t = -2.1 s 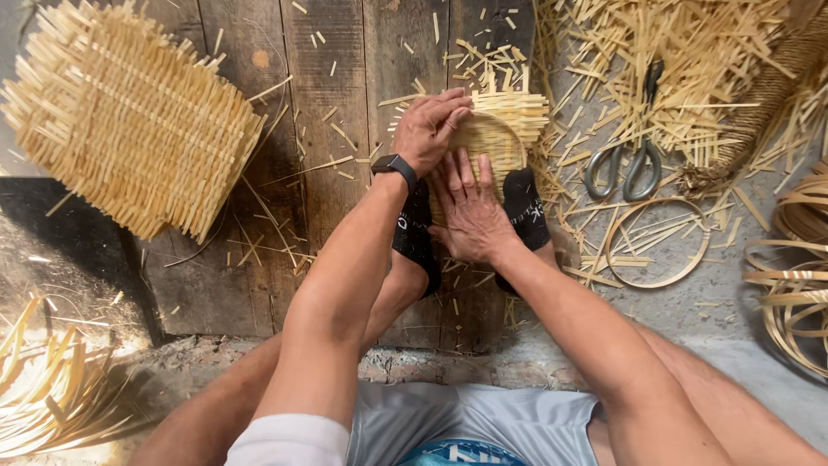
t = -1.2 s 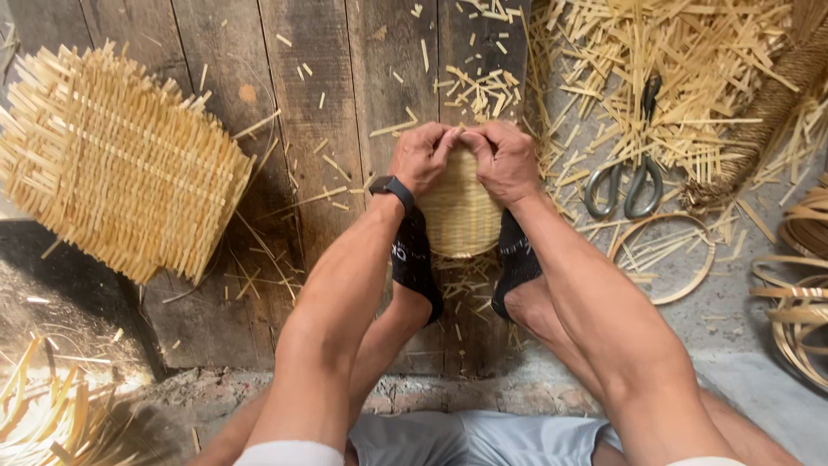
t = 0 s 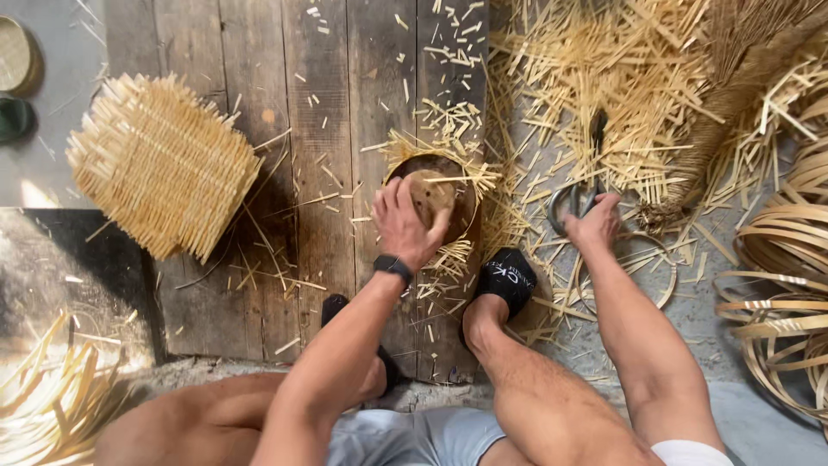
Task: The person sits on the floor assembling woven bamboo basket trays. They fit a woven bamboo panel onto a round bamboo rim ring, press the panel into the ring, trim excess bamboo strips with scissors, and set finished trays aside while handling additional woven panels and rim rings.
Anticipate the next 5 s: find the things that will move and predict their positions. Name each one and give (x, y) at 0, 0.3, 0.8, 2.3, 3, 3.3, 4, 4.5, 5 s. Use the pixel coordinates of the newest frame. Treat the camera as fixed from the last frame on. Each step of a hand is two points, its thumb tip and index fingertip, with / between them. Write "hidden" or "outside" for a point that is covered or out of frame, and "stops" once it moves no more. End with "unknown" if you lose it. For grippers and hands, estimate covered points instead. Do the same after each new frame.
round woven bamboo tray: (432, 201) (431, 198) (438, 202) (437, 208) (441, 216) (438, 218) (435, 213) (433, 211) (435, 218)
round wooden mold with knob: (431, 198) (432, 197) (439, 202) (438, 210) (441, 219) stops
large metal scissors: (589, 179) (595, 189) (519, 215) (513, 199) (514, 203) (495, 194) (509, 195) stops
left hand: (441, 215)/(411, 183) (460, 217)/(424, 160) (473, 225)/(425, 171) (460, 243)/(446, 180) (451, 255)/(464, 198) (440, 265)/(467, 208) (437, 251)/(455, 199) (455, 236)/(434, 179) (436, 249)/(455, 194)
right hand: (558, 215)/(594, 195) (565, 235)/(560, 225) (520, 241)/(549, 227) (537, 204)/(548, 209) (525, 211)/(545, 211) (519, 198)/(535, 197) (529, 203)/(545, 203) (520, 202)/(542, 202) (517, 202)/(536, 202)

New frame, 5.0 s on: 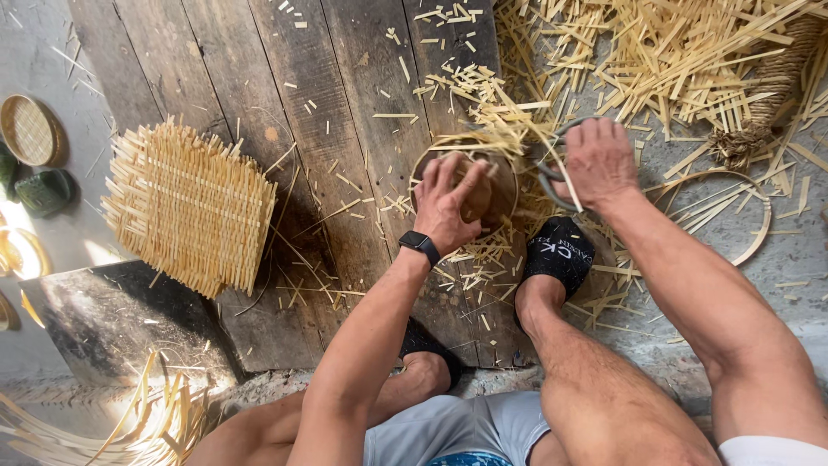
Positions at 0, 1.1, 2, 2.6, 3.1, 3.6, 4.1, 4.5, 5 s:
round woven bamboo tray: (464, 193) (468, 196) (478, 200) (477, 181) (463, 172) (489, 161) (443, 174) outside outside
round wooden mold with knob: (466, 193) (466, 199) (476, 203) (475, 178) (482, 182) (507, 177) (621, 210) (614, 220) (511, 192)
large metal scissors: (543, 153) (622, 115) (629, 98) stops
left hand: (473, 225)/(482, 163) (445, 148)/(431, 137) (428, 180)/(426, 180) (443, 206)/(445, 210) (440, 208)/(437, 194) (464, 163)/(466, 139) (399, 153)/(403, 150) outside (466, 161)/(475, 163)
right hand: (556, 155)/(580, 150) (602, 155)/(640, 131) (521, 209)/(521, 211) (519, 214)/(514, 214) (514, 190)/(520, 174) (520, 181)/(504, 177) (693, 221)/(627, 183) (670, 214)/(623, 198) (559, 170)/(518, 170)

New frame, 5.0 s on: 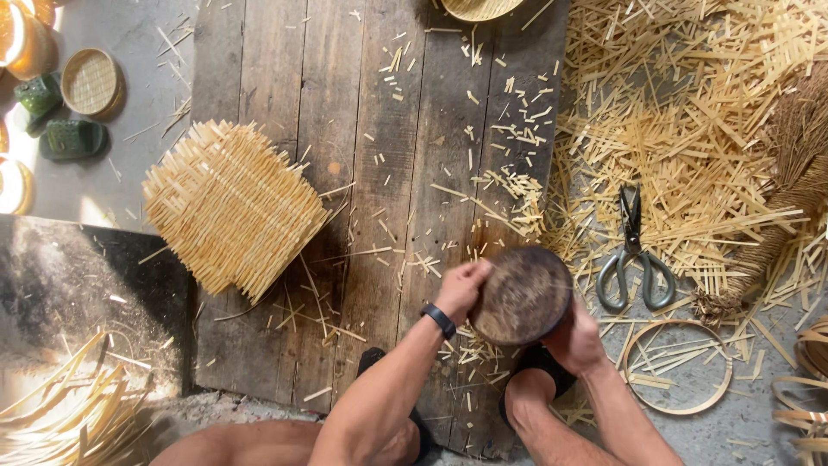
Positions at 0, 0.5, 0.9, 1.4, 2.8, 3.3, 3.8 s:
round wooden mold with knob: (520, 296) (477, 254) (477, 254) hidden hidden hidden hidden
bamboo rim ring: (677, 368) (677, 368) (677, 368) (677, 368) (681, 386) (605, 356) (551, 372)
square woven bamboo panel: (234, 210) (233, 198) (211, 193) (489, 268) (473, 269) (481, 268) (481, 268)
woven bamboo panel with long loose ends: hidden hidden (219, 190) (450, 158) stops
left hand: (493, 259)/(496, 262) (293, 248)/(260, 214) (223, 226)/(218, 210) (468, 329)/(483, 311) (459, 324)/(483, 280) (533, 270)/(535, 275) (462, 267)/(482, 273)
right hand: (571, 293)/(535, 282) (535, 280)/(527, 282) (567, 282)/(557, 283) (533, 273)/(531, 263) (621, 376)/(641, 378) (637, 429)/(632, 415) (656, 324)/(614, 331)

